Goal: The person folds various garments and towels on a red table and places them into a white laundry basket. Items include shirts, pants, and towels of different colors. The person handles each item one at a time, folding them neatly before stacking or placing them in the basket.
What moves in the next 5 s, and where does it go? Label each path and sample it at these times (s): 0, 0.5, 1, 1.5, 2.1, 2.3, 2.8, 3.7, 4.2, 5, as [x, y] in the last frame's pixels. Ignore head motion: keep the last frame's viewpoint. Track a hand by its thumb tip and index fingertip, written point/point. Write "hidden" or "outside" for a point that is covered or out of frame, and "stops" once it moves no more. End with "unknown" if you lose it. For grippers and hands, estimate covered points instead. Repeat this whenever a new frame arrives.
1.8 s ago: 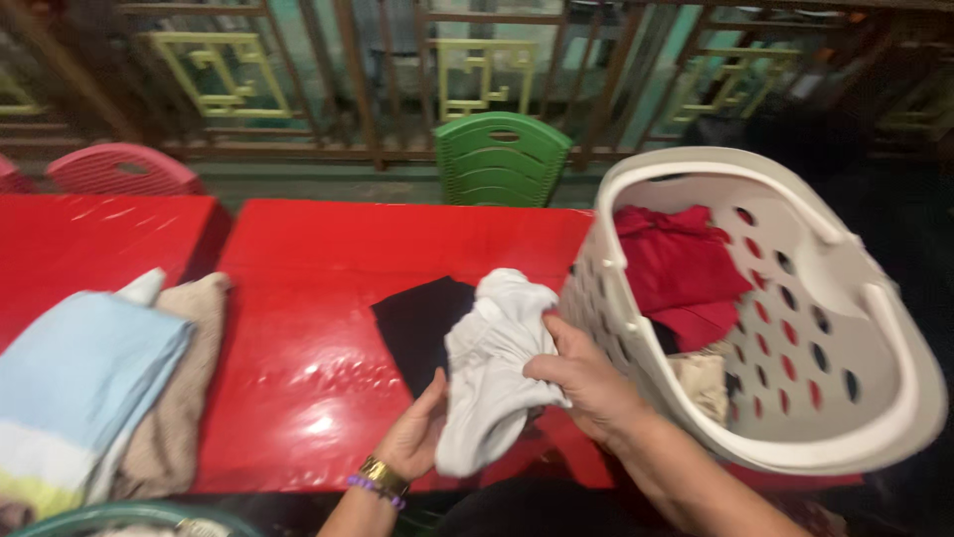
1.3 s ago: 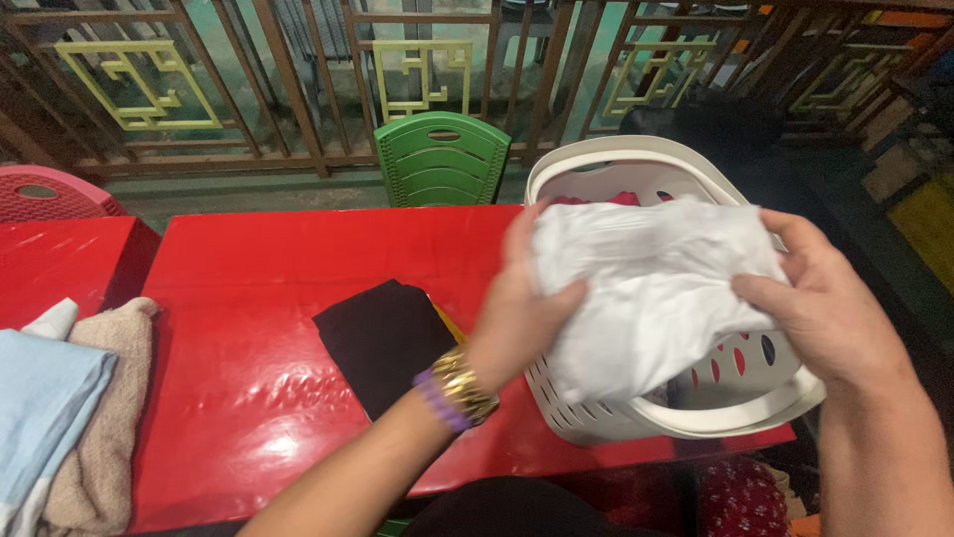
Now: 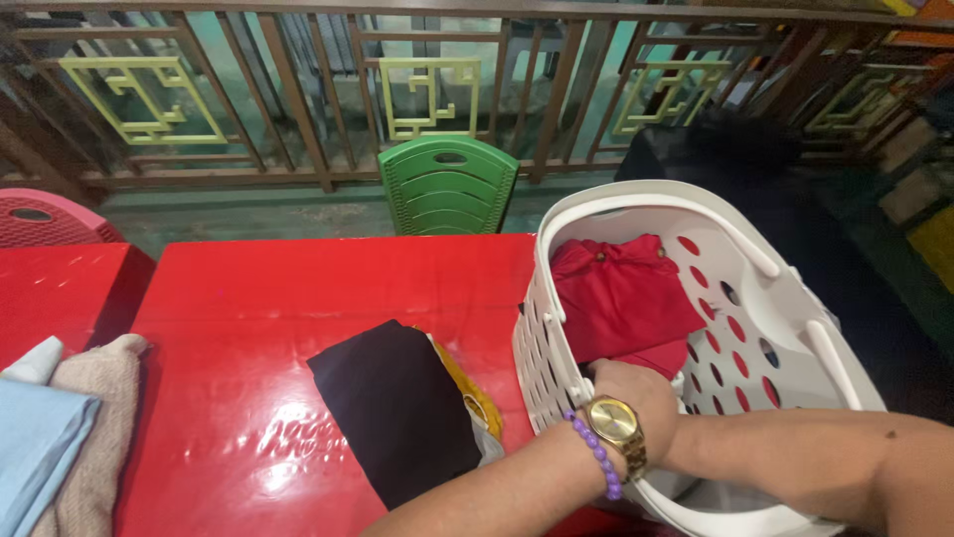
white folded garment: [674, 462] [659, 463] [642, 442] [642, 442] [642, 442] [642, 442] hidden hidden hidden hidden
black folded garment: [396, 409] [396, 409] [396, 409] [386, 414] [396, 405] [405, 410] [496, 394] [683, 427] [695, 457] [679, 446]
left hand: [613, 467]/[614, 419] [650, 438]/[638, 369] [502, 341]/[495, 309] [374, 436]/[351, 448] [406, 438]/[409, 419] [401, 432]/[415, 421] [392, 401]/[423, 377] [632, 425]/[627, 401] [646, 387]/[642, 374] [642, 404]/[639, 378]
right hand: [597, 397]/[596, 383] [601, 420]/[596, 374] [611, 402]/[597, 347] [433, 456]/[435, 432] [445, 426]/[440, 447] [425, 423]/[428, 412] [571, 402]/[580, 368] [728, 405]/[732, 391] [632, 462]/[606, 444] [617, 417]/[598, 397]

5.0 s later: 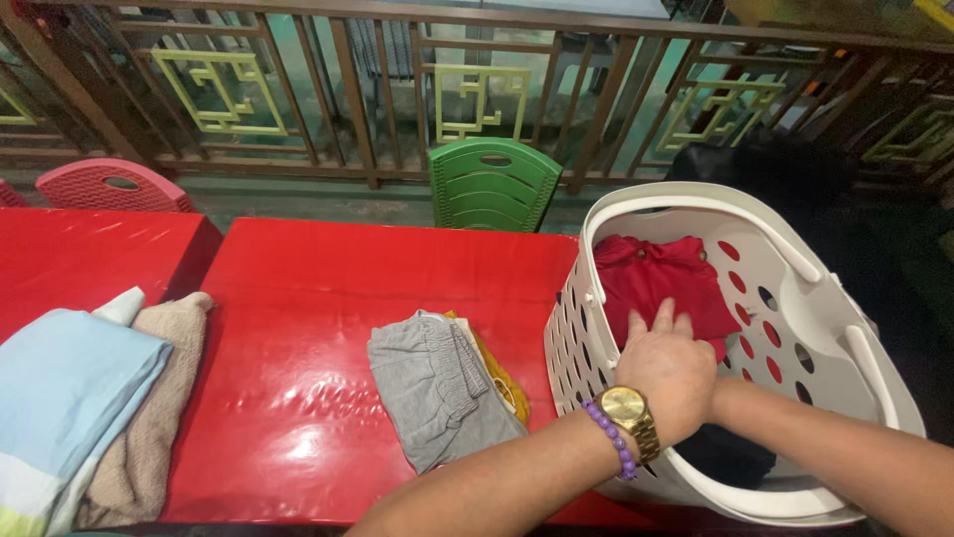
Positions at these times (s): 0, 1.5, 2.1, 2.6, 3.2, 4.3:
black folded garment: [723, 445] [707, 423] stops
stack of gray, cream and yellow garments: [444, 388] [427, 366] [442, 377] [442, 383] [446, 373] [452, 376]
left hand: [695, 388]/[693, 364] [440, 375]/[432, 347] [389, 387]/[415, 395] [428, 394]/[436, 388] [425, 380]/[422, 368] [478, 422]/[483, 386]
right hand: [656, 416]/[638, 395] [486, 378]/[456, 403] [457, 396]/[461, 380] [452, 412]/[452, 406] [465, 401]/[470, 382] [479, 404]/[477, 385]

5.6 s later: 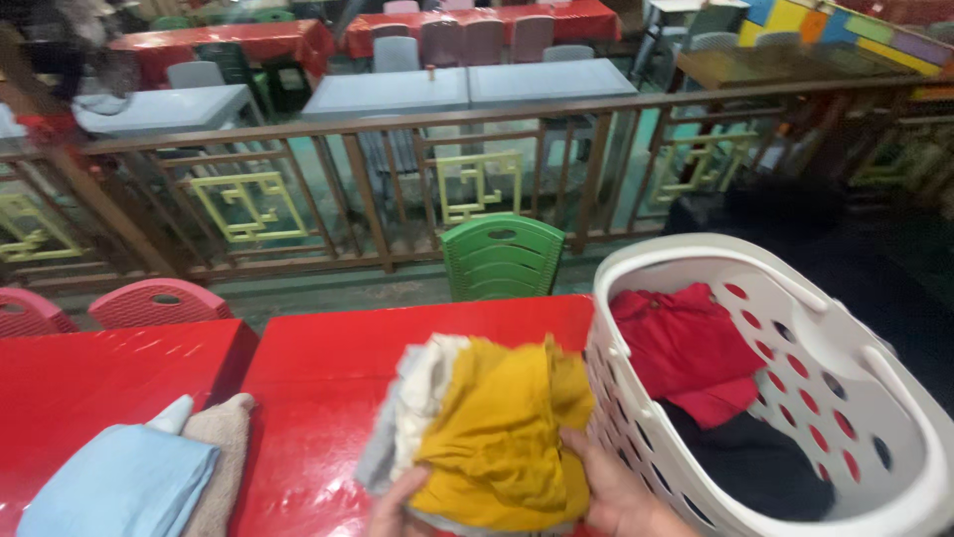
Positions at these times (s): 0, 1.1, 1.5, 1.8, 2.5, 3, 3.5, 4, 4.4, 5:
stack of gray, cream and yellow garments: [489, 433] [774, 435] [774, 424] [769, 437] [775, 411] [792, 417] [792, 418] [800, 418] [800, 419] [777, 437]
white laundry basket: [760, 395] [760, 395] [760, 395] [760, 395] [760, 395] [760, 395] [760, 395] [760, 395] [760, 395] [760, 376]
left hand: [420, 470]/[436, 438] [716, 459]/[687, 454] [720, 475]/[713, 455] [744, 468]/[731, 452] [778, 457]/[726, 435] [785, 455]/[747, 444] [768, 453]/[741, 434] [767, 435]/[739, 425] [768, 449]/[745, 443] outside/[739, 495]
right hand: [557, 427]/[527, 419] [777, 434]/[764, 353] [751, 489]/[689, 459] [689, 485]/[683, 481] [764, 507]/[734, 483] [762, 497]/[742, 472] [763, 502]/[739, 473] [757, 491]/[736, 463] [764, 481]/[757, 472] [862, 444]/[857, 436]

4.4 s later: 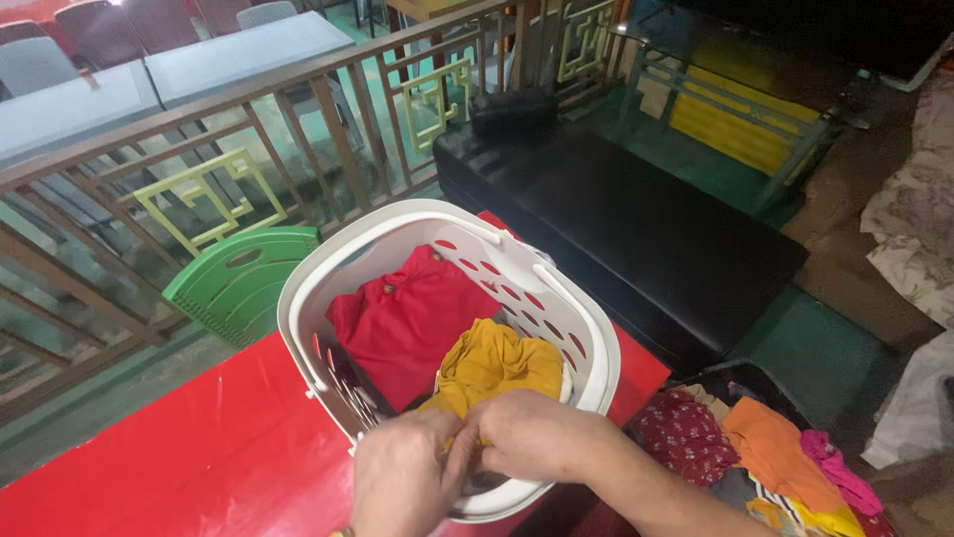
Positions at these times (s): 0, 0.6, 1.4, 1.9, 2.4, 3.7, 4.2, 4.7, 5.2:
stack of gray, cream and yellow garments: [498, 380] [485, 408] stops
white laundry basket: [447, 358] [450, 359] [460, 358] [460, 355] [468, 369] [507, 241] [440, 272] [405, 336] [474, 258]
left hand: [471, 434]/[456, 436] [512, 524]/[449, 505] [479, 519]/[465, 511] [483, 530]/[441, 458] [416, 457]/[372, 397] [475, 466]/[456, 428] outside outside outside
right hand: [478, 464]/[477, 453] [530, 392]/[530, 382] [553, 331]/[551, 324] [553, 342]/[549, 326] [591, 322]/[573, 301] [496, 300]/[522, 286] [435, 341]/[468, 326] [288, 514]/[347, 513] [465, 308]/[496, 305]

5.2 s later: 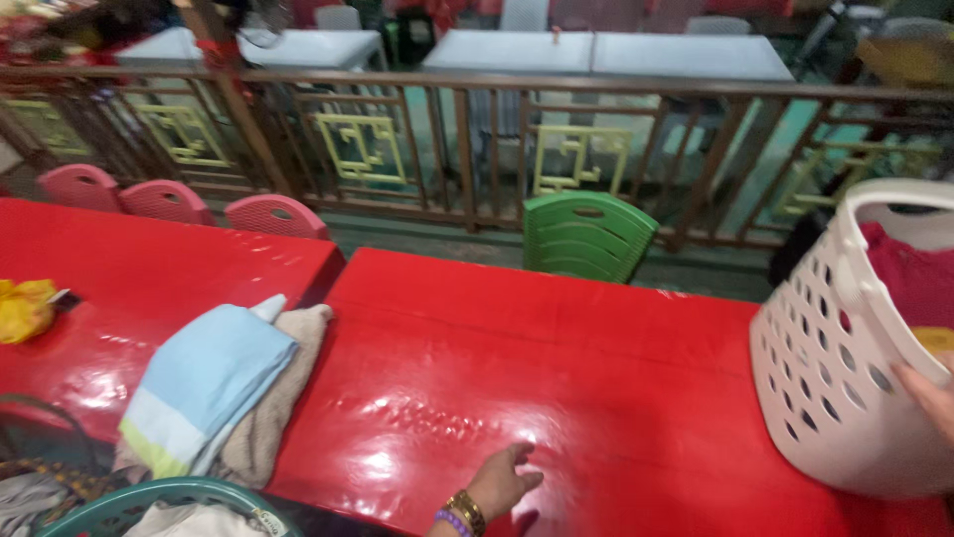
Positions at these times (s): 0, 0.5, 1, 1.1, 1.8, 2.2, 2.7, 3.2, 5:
white laundry basket: [865, 340] outside [770, 367] stops
stack of folded light blue and beige towels: [221, 394] [221, 394] [221, 394] [221, 394] [221, 394] [221, 394] [221, 394] [177, 397] [268, 381]
left hand: [541, 477]/[531, 444] [568, 500]/[564, 466] outside/[575, 500] outside/[569, 503] outside/[559, 525] outside outside/[527, 521] [289, 417]/[288, 410] [318, 388]/[316, 362]
right hand: [828, 377]/[863, 402] [871, 438]/[926, 390] outside/[678, 536] outside outside outside/[597, 533] outside/[544, 519] [448, 497]/[441, 456] [458, 467]/[453, 448]

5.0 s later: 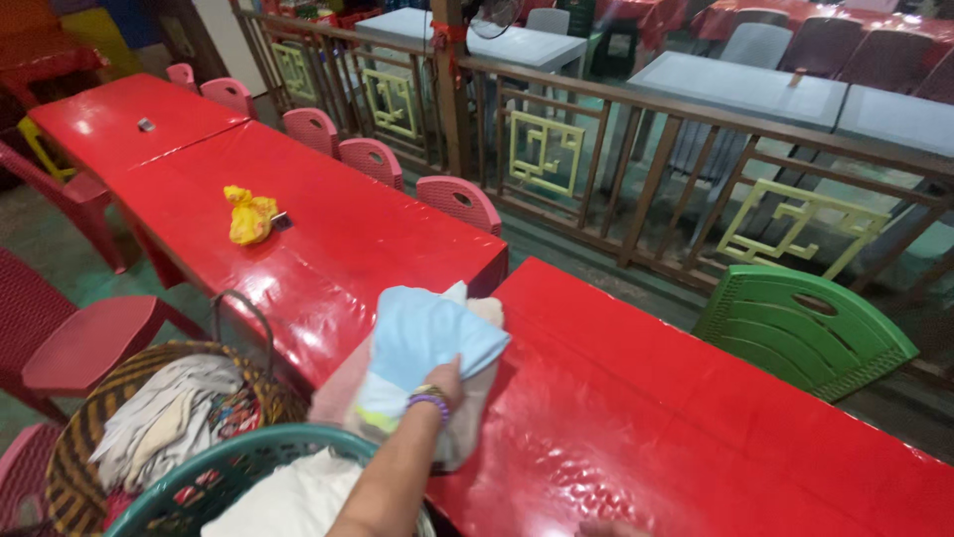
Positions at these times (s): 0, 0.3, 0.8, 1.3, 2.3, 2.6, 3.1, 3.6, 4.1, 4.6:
stack of folded light blue and beige towels: [428, 362] [508, 407] [637, 517] [645, 533] outside hidden hidden hidden hidden hidden
pink towel: [340, 391] [340, 391] [340, 391] [447, 394] outside outside outside outside outside outside
left hand: [452, 378]/[457, 350] [554, 446]/[545, 410] outside [489, 462]/[477, 429] outside/[762, 532] [807, 513]/[820, 507] [674, 435]/[675, 441] [651, 474]/[639, 439] outside/[618, 513] [586, 377]/[610, 346]
right hand: [576, 532]/[569, 504] [604, 527]/[604, 494] outside/[698, 525] outside outside outside outside/[909, 516] outside/[801, 536] outside outside

